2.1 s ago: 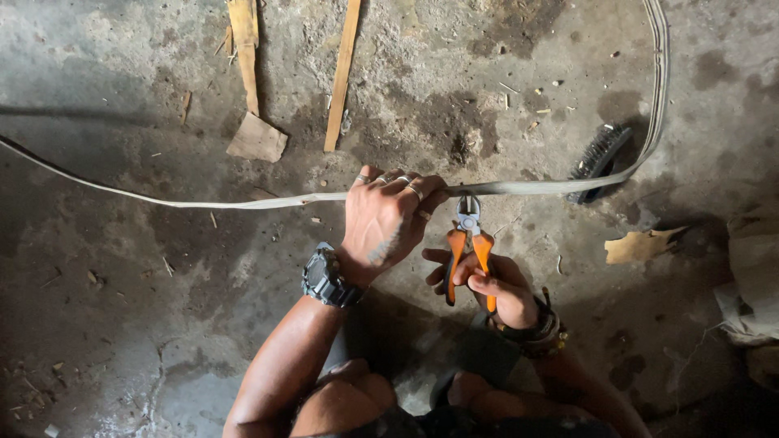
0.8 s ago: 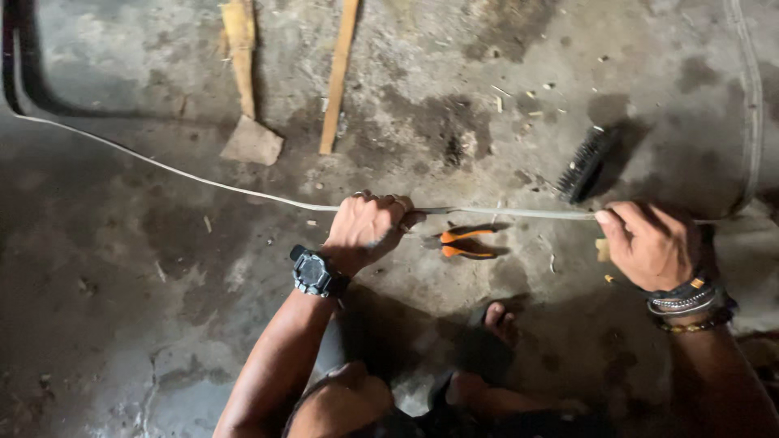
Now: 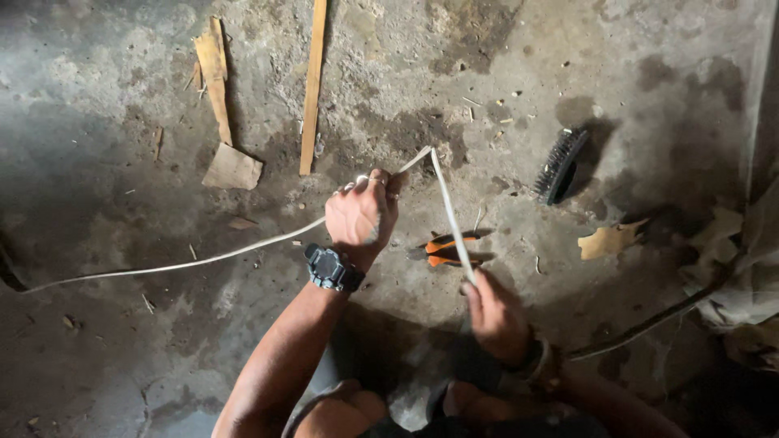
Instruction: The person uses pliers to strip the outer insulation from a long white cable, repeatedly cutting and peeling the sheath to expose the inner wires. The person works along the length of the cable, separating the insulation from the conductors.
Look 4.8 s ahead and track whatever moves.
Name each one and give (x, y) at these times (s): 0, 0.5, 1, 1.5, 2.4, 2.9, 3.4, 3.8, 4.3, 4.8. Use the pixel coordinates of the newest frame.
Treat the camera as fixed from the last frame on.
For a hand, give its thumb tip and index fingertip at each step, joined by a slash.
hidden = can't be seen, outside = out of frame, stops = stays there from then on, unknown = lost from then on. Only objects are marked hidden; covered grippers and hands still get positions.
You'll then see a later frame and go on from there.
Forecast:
long flat white cable strip: (195, 263) (195, 233) (241, 170) (236, 174) (264, 188) (268, 179) (300, 175) (395, 146) (378, 135) (424, 119)
long flat white cable strip: (736, 262) (748, 203) (741, 179) outside outside (778, 208) outside (605, 270) (752, 189) (752, 189)
left hand: (399, 174)/(387, 183) (404, 205)/(387, 212) (445, 240)/(421, 231) (463, 239)/(458, 228) (507, 321)/(517, 317) (477, 259)/(477, 254) (477, 296)/(495, 285) (505, 354)/(503, 344) (504, 343)/(512, 341) (379, 161)/(385, 147)
right hand: (465, 286)/(468, 270) (536, 283)/(530, 266) (604, 232)/(635, 227) (612, 261)/(645, 253) (649, 307)/(687, 274) (623, 283)/(653, 276) (629, 308)/(674, 308) (627, 288)/(643, 274) (467, 258)/(455, 245) (559, 294)/(568, 291)

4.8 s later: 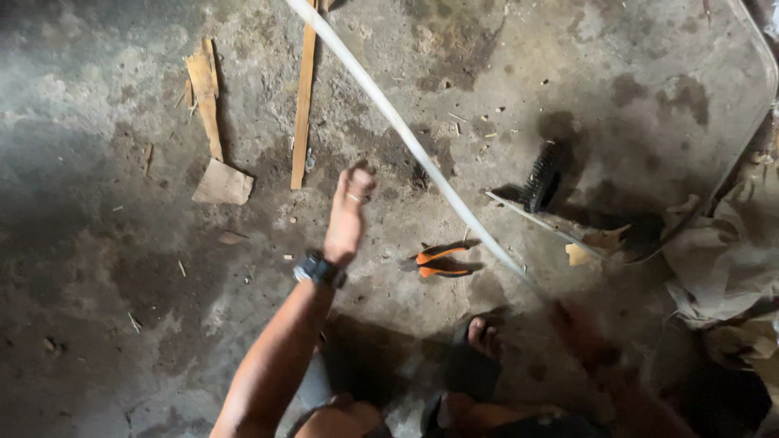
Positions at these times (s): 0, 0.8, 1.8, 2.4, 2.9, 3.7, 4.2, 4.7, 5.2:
long flat white cable strip: (408, 136) (416, 190) (353, 157) (391, 199) (409, 197) (396, 185) (397, 246) (409, 230) (410, 216)
left hand: (367, 175)/(373, 163) (395, 191)/(417, 203) (354, 166)/(362, 185) (364, 168)/(390, 168) (387, 184)/(404, 174) (363, 177)/(374, 161) (315, 175)/(338, 176) (379, 203)/(355, 168) (394, 219)/(386, 187)
right hand: (544, 301)/(553, 298) (514, 328)/(515, 329) (508, 364)/(508, 363) (546, 338)/(543, 332) (574, 301)/(588, 309) (559, 258)/(579, 265) (578, 312)/(595, 314) (574, 289)/(567, 274) (553, 219)/(579, 213)

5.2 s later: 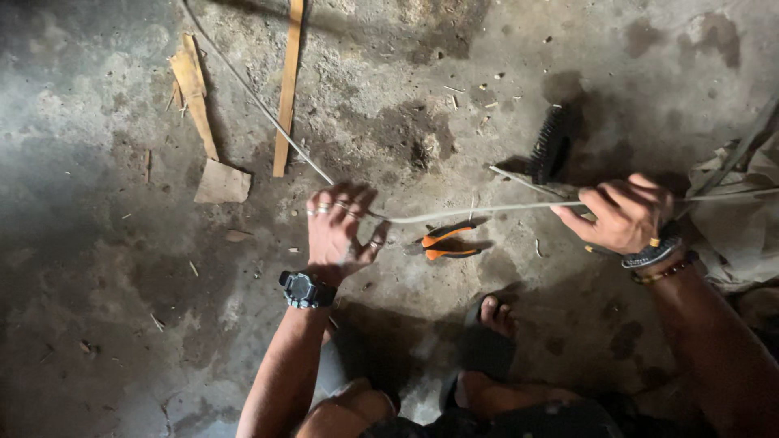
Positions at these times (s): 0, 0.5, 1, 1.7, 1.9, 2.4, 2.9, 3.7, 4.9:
long flat white cable strip: (396, 220) (343, 218) (353, 207) (355, 200) (309, 198) (257, 180) stops
long flat white cable strip: (728, 164) (728, 164) (728, 164) (728, 164) (728, 164) (711, 183) (684, 168) (648, 174) (530, 127)
left hand: (384, 219)/(372, 186) (401, 236)/(392, 233) (361, 201)/(352, 207) (352, 202)/(345, 206) (301, 205)/(301, 203) (341, 212)/(322, 180) (417, 215)/(405, 183) (391, 218)/(387, 181) (409, 190)/(402, 195)
right hand: (559, 206)/(587, 198) (563, 176)/(594, 150) (472, 256)/(484, 225) (451, 267)/(453, 238) (488, 242)/(498, 222) (540, 210)/(539, 208) (448, 228)/(449, 190) (460, 239)/(449, 226) (457, 276)/(461, 245)

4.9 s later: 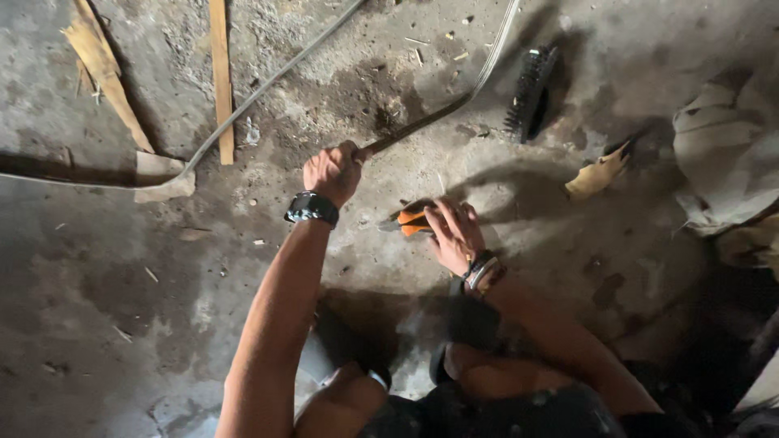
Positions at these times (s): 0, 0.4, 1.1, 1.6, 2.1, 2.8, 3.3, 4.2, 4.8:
orange-handled cutting pliers: (414, 220) (429, 202) (413, 170) (412, 177) (417, 171) (409, 189) (412, 191) (409, 153) (418, 159)
long flat white cable strip: (487, 71) (477, 65) (464, 67) (472, 65) (476, 59) (476, 61) (483, 75) (491, 67) (495, 62)
left hand: (365, 153)/(359, 159) (365, 162)/(358, 162) (360, 165)/(363, 163) (359, 155)/(352, 156) (354, 168)/(345, 162) stops
right hand: (428, 241)/(429, 208) (436, 219)/(438, 190) (424, 191)/(423, 154) (418, 192)/(429, 156) (423, 188)/(427, 153) (412, 221)/(420, 167) (418, 219)/(425, 175) (415, 178)/(432, 136) (429, 189)/(437, 154)

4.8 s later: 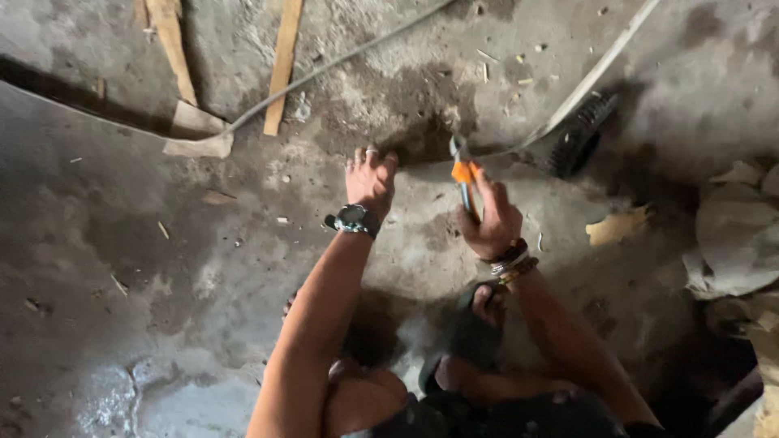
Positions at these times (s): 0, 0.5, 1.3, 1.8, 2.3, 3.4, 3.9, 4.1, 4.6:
orange-handled cutting pliers: (464, 176) (467, 186) (462, 182) (453, 181) (456, 168) (445, 184) (453, 178) (475, 174) (445, 190)
long flat white cable strip: (572, 103) (572, 96) (576, 89) (574, 89) (577, 90) (580, 90) (583, 98) (581, 94) (579, 89)
right hand: (464, 207)/(479, 176) (454, 211)/(478, 176) (451, 210)/(476, 178) (452, 211)/(464, 171) (452, 208)/(468, 173) (450, 207)/(456, 174) (446, 209)/(460, 173) (452, 201)/(473, 171) (442, 215)/(452, 180)

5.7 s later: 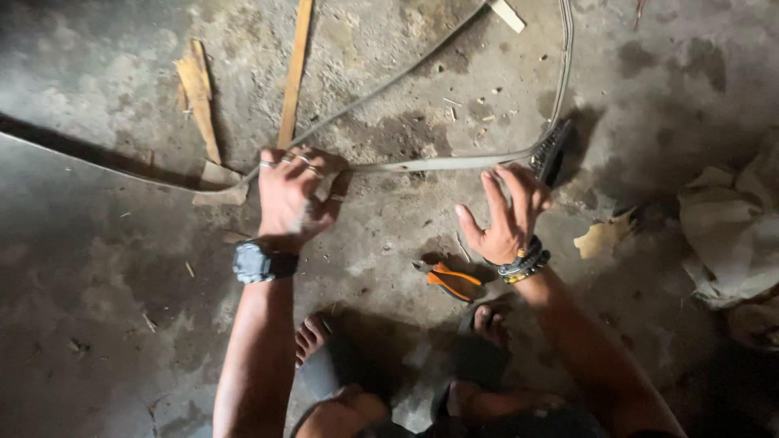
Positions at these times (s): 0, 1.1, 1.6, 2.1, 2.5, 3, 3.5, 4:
long flat white cable strip: (554, 122) (577, 111) (593, 100) (610, 100) stops
left hand: (343, 175)/(343, 170) (371, 181)/(360, 162) (361, 171)/(353, 159) (363, 183)/(358, 176) (362, 192)/(352, 183) (363, 196)/(356, 186) (375, 188)/(369, 179) (376, 181)/(382, 168)
right hand: (461, 205)/(485, 175) (432, 196)/(452, 205) (408, 205)/(421, 212) (408, 213)/(419, 220) (405, 217)/(415, 220) (403, 224)/(414, 226) (409, 210)/(413, 208) (406, 211)/(408, 200)

